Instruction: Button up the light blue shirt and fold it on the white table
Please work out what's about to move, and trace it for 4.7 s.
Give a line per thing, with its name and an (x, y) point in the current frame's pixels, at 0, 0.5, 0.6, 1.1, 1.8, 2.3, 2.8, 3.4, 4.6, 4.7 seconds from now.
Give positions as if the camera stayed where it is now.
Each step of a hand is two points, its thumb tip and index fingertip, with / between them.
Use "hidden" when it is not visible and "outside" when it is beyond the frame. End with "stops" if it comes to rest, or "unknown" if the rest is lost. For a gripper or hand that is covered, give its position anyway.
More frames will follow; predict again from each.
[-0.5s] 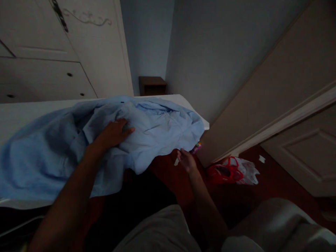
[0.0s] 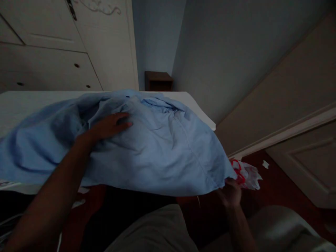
light blue shirt: (126, 143) (124, 139) (121, 137) (127, 135) (131, 136) (134, 134) (132, 133) (130, 129) (129, 128) (127, 124)
left hand: (131, 123)/(129, 115) (92, 113)/(93, 106) (47, 110)/(50, 105) (42, 121)/(37, 125) (84, 99)/(76, 94) (90, 99)/(92, 100) (79, 94)/(86, 94) (78, 87)/(81, 88) (85, 96)/(89, 98) (78, 87)/(83, 91)
right hand: (223, 179)/(224, 181) (205, 157)/(207, 156) (196, 145)/(197, 144) (134, 102)/(127, 93) (137, 95)/(134, 90) unknown

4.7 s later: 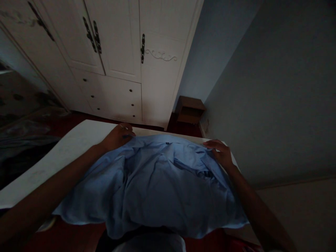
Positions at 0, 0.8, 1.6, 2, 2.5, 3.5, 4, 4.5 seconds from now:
light blue shirt: (162, 182) (159, 181) (161, 179) (153, 182) (153, 189) (166, 199) (163, 187) (164, 197)
left hand: (133, 136)/(135, 136) (123, 130)/(125, 126) (128, 129)/(126, 131) (110, 151)/(98, 158) (97, 169)/(95, 176) (160, 215)/(162, 199) (140, 233)/(134, 216) outside/(172, 241)
right hand: (210, 148)/(206, 149) (214, 152)/(218, 149) (195, 140)/(193, 136) (157, 156)/(152, 148) (148, 158)/(145, 152) (144, 150)/(140, 144) (173, 129)/(175, 127) (187, 145)/(188, 137)

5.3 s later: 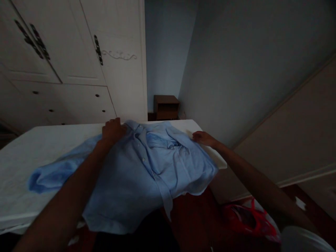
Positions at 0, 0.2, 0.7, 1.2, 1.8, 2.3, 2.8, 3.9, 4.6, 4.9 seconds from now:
light blue shirt: (147, 168) (148, 169) (143, 163) (144, 164) (139, 166) (134, 171) (138, 170) (142, 168) (137, 169) (134, 173)
left hand: (128, 128)/(121, 122) (123, 131)/(120, 129) (116, 115)/(114, 115) (149, 134)/(147, 127) (143, 131)/(144, 126) (142, 130)/(143, 127) (114, 122)/(116, 118) (68, 141)/(68, 135) (60, 167)/(59, 172) (21, 159)/(25, 152)
right hand: (193, 140)/(191, 137) (191, 141)/(188, 137) (187, 141)/(185, 139) (194, 134)/(195, 137) (147, 188)/(138, 174) (170, 206)/(163, 199) (152, 132)/(140, 129) (132, 129)/(128, 123) (184, 145)/(186, 135) (191, 151)/(189, 147)

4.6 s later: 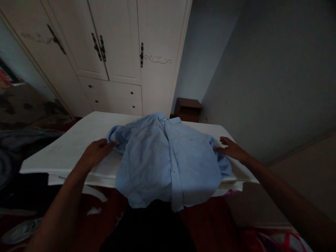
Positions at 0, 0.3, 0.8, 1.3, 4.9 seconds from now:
light blue shirt: (169, 160) (169, 161) (170, 161) (171, 161) (161, 165)
left hand: (116, 142)/(112, 146) (98, 129)/(98, 125) unknown
right hand: (214, 147)/(216, 138) (222, 155)/(219, 151) (239, 129)/(237, 125) (225, 149)/(228, 149) (170, 127)/(168, 126)

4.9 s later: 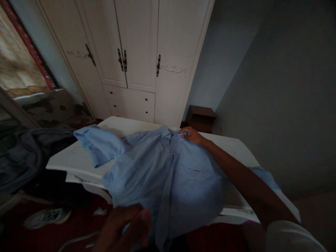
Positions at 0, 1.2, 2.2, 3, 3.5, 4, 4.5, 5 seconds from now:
light blue shirt: (169, 178) (170, 174) (169, 172) (170, 172) (170, 174) (172, 170) (171, 172) (170, 173)
left hand: (149, 198)/(148, 214) (169, 122)/(168, 120) unknown
right hand: (181, 136)/(179, 135) (178, 129)/(177, 130) (190, 138)/(193, 139) (197, 136)/(198, 136) (182, 125)/(185, 130) (185, 126)/(186, 123) (183, 124)/(186, 125) (182, 135)/(175, 128)

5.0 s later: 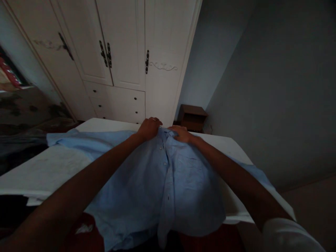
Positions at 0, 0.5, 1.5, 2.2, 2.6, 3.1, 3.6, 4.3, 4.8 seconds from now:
light blue shirt: (164, 181) (165, 178) (163, 179) (160, 172) (159, 173) (158, 172) (162, 173) (160, 179) (160, 181)
left hand: (156, 126)/(161, 125) (157, 132)/(160, 127) (156, 131)/(158, 128) (177, 209)/(167, 199) (151, 211)/(148, 202) (158, 226)/(152, 214) (153, 226)/(155, 226) outside outside
right hand: (175, 137)/(167, 129) (168, 130)/(165, 130) (166, 140)/(164, 137) (205, 190)/(202, 182) (206, 176)/(203, 171) (214, 166)/(211, 163) (218, 165)/(214, 161) (183, 170)/(184, 160) (175, 159)/(179, 154)

